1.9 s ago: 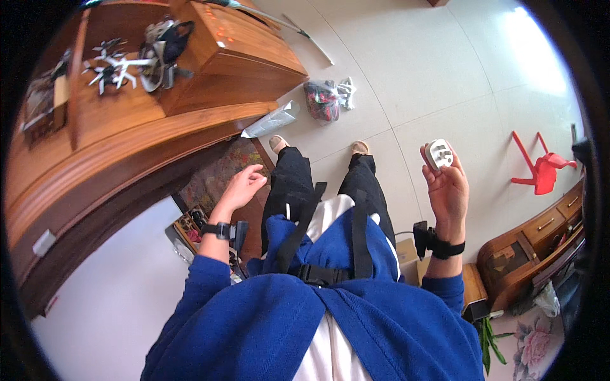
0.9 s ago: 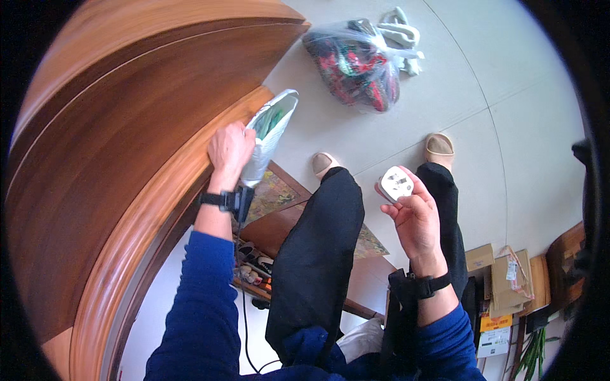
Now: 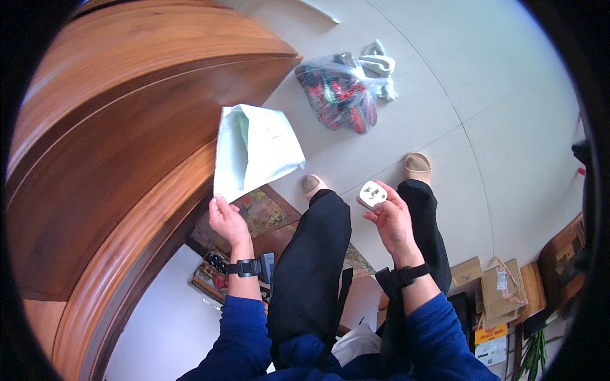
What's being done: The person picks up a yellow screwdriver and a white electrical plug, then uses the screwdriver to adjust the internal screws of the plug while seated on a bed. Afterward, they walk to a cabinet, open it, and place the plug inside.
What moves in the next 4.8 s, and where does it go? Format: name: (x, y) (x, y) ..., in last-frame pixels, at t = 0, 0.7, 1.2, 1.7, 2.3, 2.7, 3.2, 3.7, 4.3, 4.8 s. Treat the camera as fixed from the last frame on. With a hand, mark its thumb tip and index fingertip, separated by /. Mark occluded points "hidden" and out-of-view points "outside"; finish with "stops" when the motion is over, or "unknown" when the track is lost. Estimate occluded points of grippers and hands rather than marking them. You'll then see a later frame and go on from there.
white electrical plug: (373, 195) (416, 216) hidden hidden hidden hidden hidden hidden hidden hidden
white bag with green contents: (254, 150) (262, 133) (251, 139) (251, 139) hidden hidden hidden hidden hidden hidden
left hand: (218, 196)/(227, 197) (233, 181)/(235, 184) unknown
right hand: (377, 203)/(373, 181) (419, 225)/(420, 201) unknown

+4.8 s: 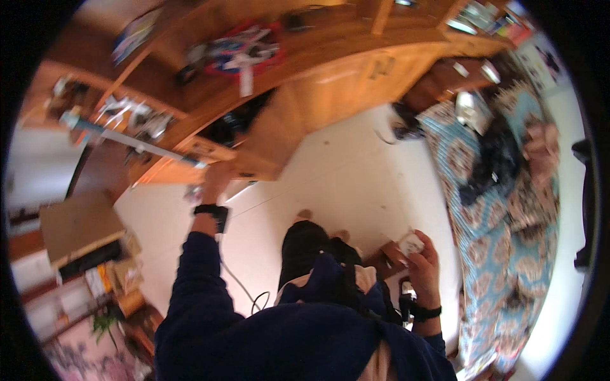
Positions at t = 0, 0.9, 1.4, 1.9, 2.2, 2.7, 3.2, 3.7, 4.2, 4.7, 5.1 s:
white electrical plug: (411, 245) (411, 242) (453, 195) (445, 134) (420, 106) (421, 87) (451, 117) (402, 81) (388, 85) (437, 122) hidden
wooden cabinet door with black handle: (267, 138) (297, 128) (252, 139) (248, 132) (236, 129) (267, 116) (267, 116) (267, 116) (267, 116) hidden hidden
wooden cabinet door with black handle: (338, 92) (338, 92) (338, 92) (338, 92) (338, 92) (338, 92) (352, 81) (315, 147) (294, 150) (271, 152) (279, 149)
wooden cabinet door with black handle: (407, 69) (407, 69) (407, 69) (407, 69) (407, 69) (407, 69) (407, 69) (407, 69) (402, 64) (429, 92) (445, 94)
left hand: (237, 168)/(232, 169) (330, 182)/(328, 168) (221, 167)/(206, 167) (238, 154)/(227, 153) (227, 139)/(216, 146) (240, 151)/(233, 154) (376, 80)/(367, 79) (322, 211)/(314, 206) (302, 209)/(289, 200) (271, 217)/(257, 207) (279, 211)/(263, 202)
right hand: (412, 253)/(415, 231) (420, 248)/(417, 228) (465, 201)/(454, 185) (465, 125)/(451, 121) (435, 96)/(422, 95) (422, 77)/(417, 78) (447, 105)/(443, 108) (401, 71)/(399, 71) (386, 73)/(381, 66) (438, 122)/(429, 113) (468, 128)/(462, 119)

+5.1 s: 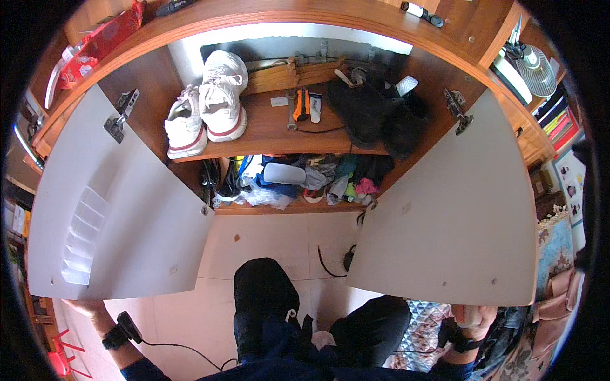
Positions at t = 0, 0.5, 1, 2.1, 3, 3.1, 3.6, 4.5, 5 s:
white electrical plug: hidden hidden hidden (408, 292) (340, 254) (344, 257) (361, 286) (355, 260) (343, 256)
wooden cabinet door with black handle: (114, 210) (111, 212) (114, 215) (113, 217) (108, 229) stops
wooden cabinet door with black handle: (457, 214) (458, 213) (460, 210) (428, 219) stops
yellow tape roll in plastic wrap: hidden hidden hidden (313, 144) (313, 144) (313, 144) (313, 140) (265, 181) (233, 208)
left hand: (57, 284)/(58, 261) (57, 285)/(58, 264) (54, 287)/(55, 266) (81, 285)/(84, 276) (290, 203)/(286, 202) (315, 182)/(312, 177) (335, 147)/(335, 140) (278, 182)/(269, 171) (236, 206)/(254, 202)
right hand: (483, 302)/(477, 278) (479, 286)/(483, 272) (498, 276)/(494, 267) (411, 266)/(397, 266) (346, 238)/(336, 238) (350, 242)/(340, 242) (362, 269)/(351, 270) (361, 244)/(353, 244) (348, 241)/(341, 239)

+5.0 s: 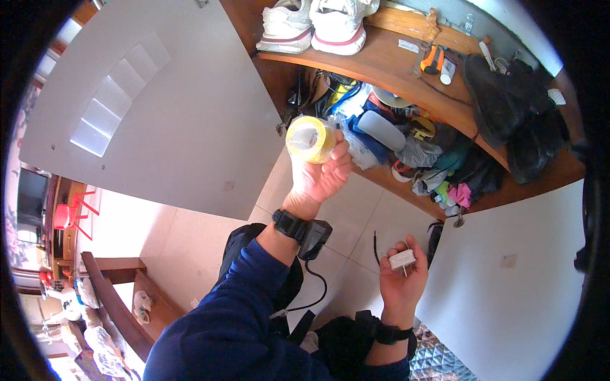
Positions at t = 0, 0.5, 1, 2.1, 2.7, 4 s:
white electrical plug: (402, 259) (381, 267) (382, 271) (373, 273) (373, 284) (376, 282)
yellow tape roll in plastic wrap: (310, 139) (361, 182) (413, 243) (387, 250) (364, 259) (381, 259)
gray oblong case: (381, 130) (381, 130) (381, 130) (381, 130) (387, 133) (440, 134)
left hand: (311, 129)/(336, 135) (350, 158)/(366, 170) (399, 242)/(395, 222) (385, 222)/(373, 228) (384, 139)/(386, 123) (445, 140)/(440, 123)
right hand: (418, 245)/(411, 238) (401, 242)/(387, 231) (413, 249)/(394, 237) (406, 257)/(385, 243) (404, 263)/(381, 247) (410, 265)/(388, 245)

